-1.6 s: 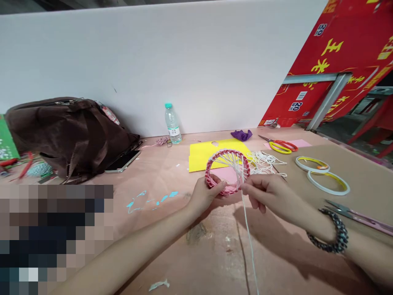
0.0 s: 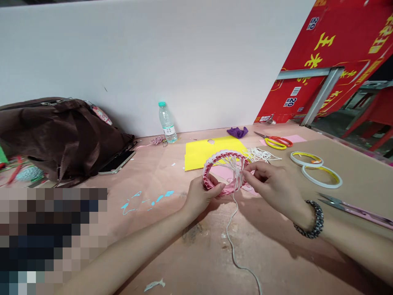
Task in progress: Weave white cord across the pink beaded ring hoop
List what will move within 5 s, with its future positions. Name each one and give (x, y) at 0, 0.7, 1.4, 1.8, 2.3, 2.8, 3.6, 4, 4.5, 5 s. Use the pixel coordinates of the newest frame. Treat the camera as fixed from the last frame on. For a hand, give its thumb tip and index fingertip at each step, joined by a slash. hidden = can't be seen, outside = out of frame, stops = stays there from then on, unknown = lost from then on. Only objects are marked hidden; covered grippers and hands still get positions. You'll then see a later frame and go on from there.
pink beaded ring hoop: (225, 172) (222, 170) (225, 173) (218, 166) (226, 173) (225, 174) (226, 173) (218, 168) (213, 163) (210, 162)
long white cord: (236, 193) (231, 205) (231, 210) (227, 218) (227, 220) (227, 222) (229, 222) (227, 226) (227, 230) (231, 220)
left hand: (225, 185)/(217, 189) (223, 181)/(215, 186) (225, 185)/(218, 190) (221, 177)/(212, 183) (225, 186)/(219, 190) (224, 186)/(219, 190) (225, 186)/(218, 191) (220, 178)/(213, 183) (214, 174)/(209, 181) (211, 172)/(208, 179)
right hand: (244, 172)/(243, 176) (236, 221)/(241, 229) (246, 172)/(245, 172) (235, 259)/(245, 260) (243, 172)/(243, 176) (247, 170)/(248, 178) (245, 171)/(247, 175) (228, 290)/(239, 285) (237, 164)/(230, 155) (260, 128)/(252, 132)

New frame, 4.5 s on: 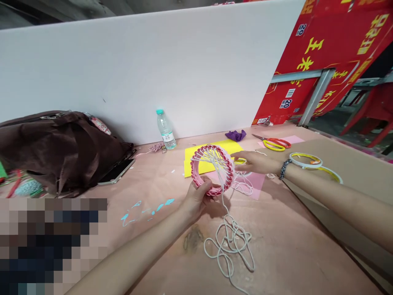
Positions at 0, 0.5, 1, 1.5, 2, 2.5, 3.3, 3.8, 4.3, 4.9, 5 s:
pink beaded ring hoop: (212, 170) (209, 168) (223, 177) (221, 175) (216, 173) (223, 176) (224, 176) (221, 175) (225, 176) (217, 171) (218, 172)
long white cord: (230, 238) (234, 227) (229, 240) (229, 239) (225, 236) (230, 238) (230, 239) (229, 239) (231, 239) (227, 239) (227, 240)
left hand: (214, 181)/(210, 187) (211, 179)/(208, 186) (223, 187)/(217, 192) (223, 188)/(217, 193) (219, 182)/(212, 189) (223, 189)/(217, 194) (223, 189)/(217, 195) (221, 186)/(215, 192) (223, 189)/(218, 195) (219, 182)/(213, 187) (220, 183)/(213, 188)
right hand: (236, 169)/(230, 160) (257, 132)/(250, 136) (238, 160)/(247, 169) (236, 171)/(239, 176) (226, 293)/outside (238, 180)/(240, 180) (238, 185)/(242, 185) (235, 227)/(243, 228) (239, 182)/(243, 182) outside (230, 233)/(240, 236)

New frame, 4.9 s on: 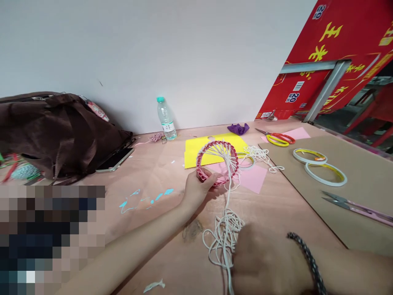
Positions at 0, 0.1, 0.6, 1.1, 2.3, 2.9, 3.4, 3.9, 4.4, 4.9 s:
pink beaded ring hoop: (217, 163) (219, 164) (227, 171) (219, 164) (227, 171) (225, 169) (219, 166) (223, 167) (201, 166) (188, 160)
left hand: (220, 174)/(212, 179) (221, 175)/(213, 180) (223, 183)/(219, 189) (222, 176)/(214, 180) (223, 183)/(219, 188) (223, 181)/(217, 187) (220, 175)/(214, 183) (216, 171)/(215, 167) (198, 165)/(207, 168) (190, 165)/(194, 166)
right hand: (227, 294)/(246, 286) (230, 224)/(239, 228) (245, 174)/(249, 181) (236, 204)/(238, 208) (244, 168)/(245, 177) (239, 172)/(243, 182) (226, 273)/(240, 273) (254, 157)/(253, 152) (226, 195)/(214, 177) (276, 112)/(281, 119)

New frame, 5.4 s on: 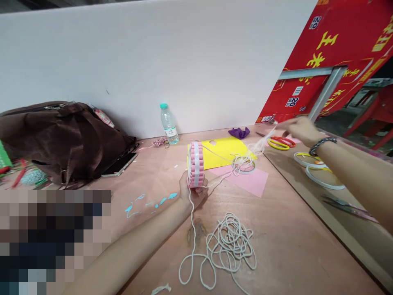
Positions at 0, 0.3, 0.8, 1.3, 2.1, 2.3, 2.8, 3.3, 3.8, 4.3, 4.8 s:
pink beaded ring hoop: (196, 165) (213, 162) (227, 168) (227, 169) (208, 159) (214, 159) (223, 171) (222, 170) (220, 172) (233, 155) (242, 150)
long white cord: (228, 239) (226, 238) (226, 238) (226, 237) (221, 234) (228, 237) (228, 237) (226, 236) (227, 238) (228, 233) (230, 234)
left hand: (197, 168)/(198, 175) (208, 168)/(206, 169) (222, 179)/(221, 178) (225, 183)/(222, 183) (206, 164)/(210, 164) (208, 166)/(212, 167) (215, 172)/(207, 161) (226, 184)/(225, 175) (220, 177)/(221, 176) (220, 182)/(217, 182) (219, 181)/(219, 193)
right hand: (295, 108)/(291, 110) (264, 142)/(265, 135) (243, 160)/(250, 168) (241, 162)/(241, 166) (247, 290)/(256, 290) (239, 189)/(246, 198) (238, 180)/(238, 181) (236, 184)/(235, 181) (232, 186)/(234, 183) (245, 165)/(246, 166) (254, 159)/(254, 161)

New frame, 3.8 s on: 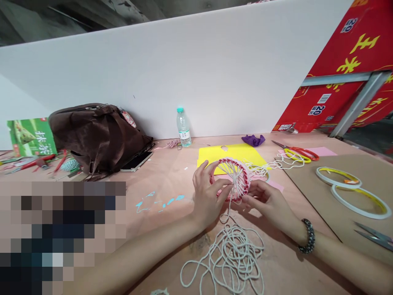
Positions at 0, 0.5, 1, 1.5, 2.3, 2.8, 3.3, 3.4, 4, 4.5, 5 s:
pink beaded ring hoop: (230, 179) (245, 164) (256, 159) (255, 160) (259, 157) stops
long white cord: (232, 252) (234, 247) (236, 249) (236, 250) (233, 250) (236, 250) (237, 248) (234, 249) (234, 245) (236, 243) (240, 249)
left hand: (229, 185)/(231, 184) (229, 190)/(226, 190) (228, 189)/(227, 202) (244, 229)/(244, 237) (235, 199)/(233, 198) (231, 203)/(238, 213) (237, 217)/(236, 228) (236, 203)/(230, 206) (240, 204)/(237, 200) (230, 194)/(230, 194) (236, 205)/(242, 216)
right hand: (242, 197)/(244, 194) (258, 175)/(259, 176) (268, 170)/(269, 172) (268, 171)/(268, 173) (271, 170)/(271, 172) stops

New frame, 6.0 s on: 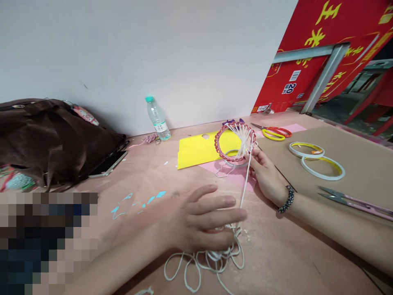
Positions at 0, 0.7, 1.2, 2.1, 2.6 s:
pink beaded ring hoop: (235, 143) (219, 153) (214, 165) (211, 176) (214, 177)
long white cord: (218, 250) (215, 236) (209, 235) (210, 242) (213, 240)
left hand: (225, 233)/(227, 238) (214, 188)/(215, 197) (210, 183)/(210, 182) (212, 184)/(213, 189) (214, 188)/(215, 192)
right hand: (246, 155)/(246, 156) (236, 165)/(236, 157) (231, 178)/(229, 170) (249, 173)/(245, 174) (261, 216)/(276, 223)

